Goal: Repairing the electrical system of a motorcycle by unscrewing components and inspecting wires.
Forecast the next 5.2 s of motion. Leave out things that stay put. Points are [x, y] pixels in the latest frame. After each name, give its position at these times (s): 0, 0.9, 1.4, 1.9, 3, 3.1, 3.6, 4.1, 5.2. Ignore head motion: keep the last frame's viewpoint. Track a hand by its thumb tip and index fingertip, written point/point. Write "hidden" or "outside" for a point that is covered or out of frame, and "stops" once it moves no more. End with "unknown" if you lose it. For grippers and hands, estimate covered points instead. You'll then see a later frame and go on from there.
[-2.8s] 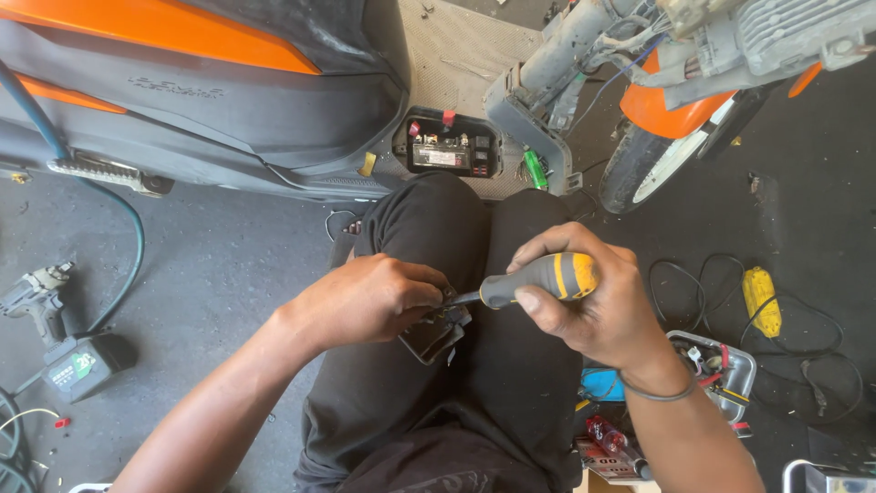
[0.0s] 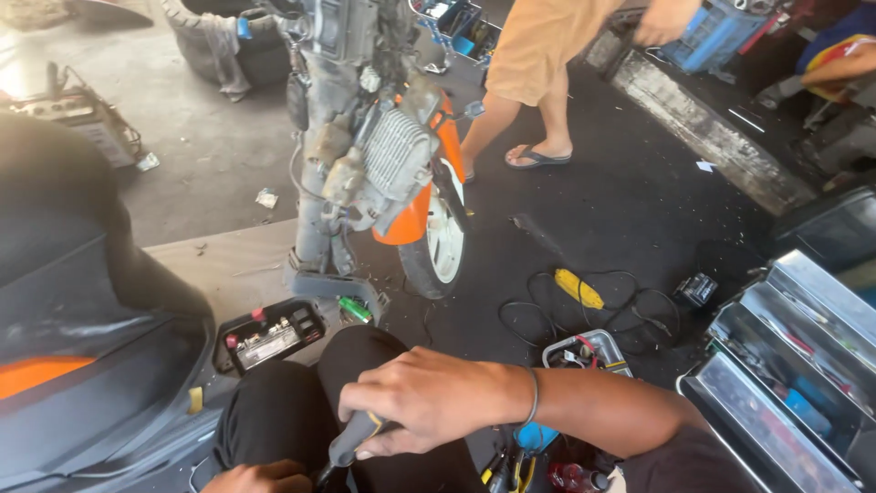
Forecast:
gray and yellow screwdriver: [350, 441] [348, 442] [344, 461] [349, 456] [362, 457] [347, 461] [342, 458] [368, 460] [343, 454]
left hand: outside/[310, 491] outside/[299, 484] outside/[290, 480] outside/[296, 479] stops
right hand: [362, 456]/[353, 413] [365, 456]/[357, 420] [398, 432]/[350, 445] [376, 456]/[349, 432] [386, 478]/[364, 436] [373, 455]/[359, 452] [374, 440]/[348, 438] [379, 465]/[391, 469] [369, 436]/[355, 435]

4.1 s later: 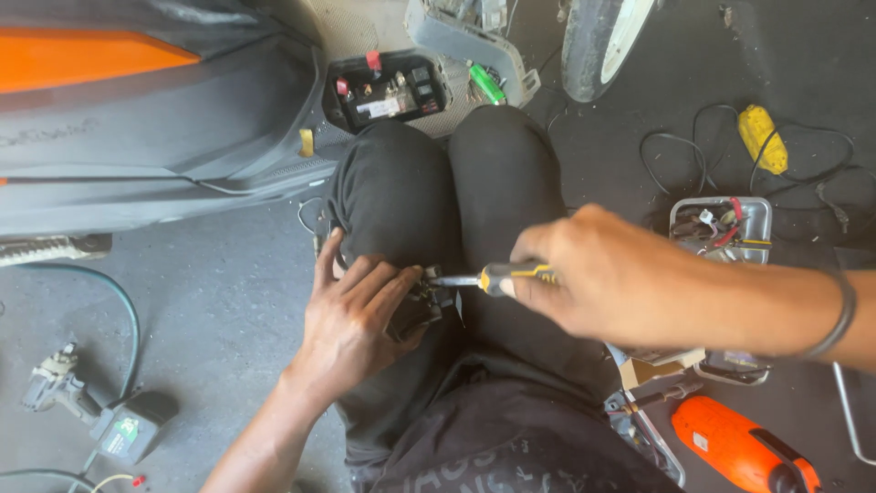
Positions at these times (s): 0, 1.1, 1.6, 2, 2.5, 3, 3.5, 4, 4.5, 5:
gray and yellow screwdriver: [504, 279] [493, 273] [504, 284] [504, 282] [506, 290] [494, 295] [494, 282] [493, 289] [496, 287] [501, 284]
right hand: [517, 291]/[528, 297] [533, 265]/[513, 257] [520, 303]/[516, 294] [511, 290]/[520, 281] [522, 320]/[515, 264] [542, 294]/[508, 283] [559, 278]/[520, 278] [513, 306]/[513, 288] [511, 306]/[520, 285] [513, 301]/[513, 277]

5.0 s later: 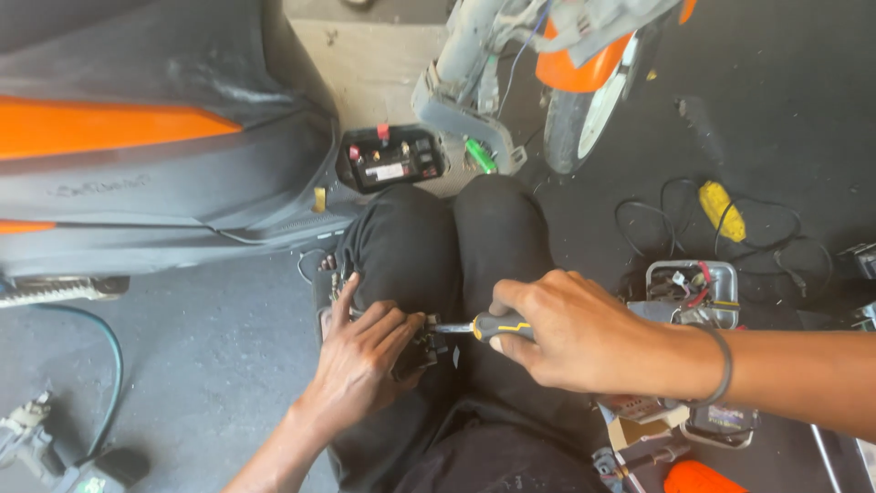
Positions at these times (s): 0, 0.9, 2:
gray and yellow screwdriver: [493, 327] [571, 351] [619, 378]
small black motorcycle component: [418, 346] [412, 394] [563, 389]
left hand: [416, 363]/[419, 318] [429, 431]/[398, 362] [573, 427]/[571, 360]
right hand: [504, 343]/[503, 321] [568, 371]/[563, 351] [574, 393]/[594, 398]

